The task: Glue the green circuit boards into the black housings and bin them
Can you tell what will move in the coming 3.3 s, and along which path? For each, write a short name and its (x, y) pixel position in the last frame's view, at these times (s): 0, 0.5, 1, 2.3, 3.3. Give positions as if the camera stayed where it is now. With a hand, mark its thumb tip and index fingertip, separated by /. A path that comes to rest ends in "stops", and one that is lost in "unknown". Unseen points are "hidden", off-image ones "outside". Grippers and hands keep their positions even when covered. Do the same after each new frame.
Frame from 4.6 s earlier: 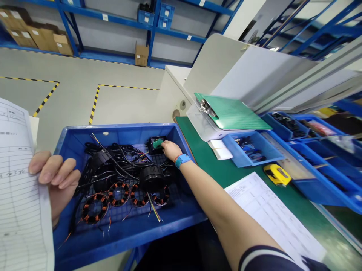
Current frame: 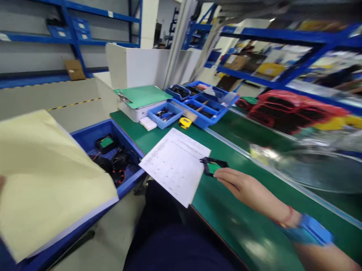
black housing with green circuit board: (214, 167) (216, 167) (142, 140) (109, 140) (110, 141)
right hand: (221, 180)/(213, 178) (226, 179)/(220, 178) (158, 145)/(153, 148) (110, 150)/(110, 150) (109, 159)/(110, 157)

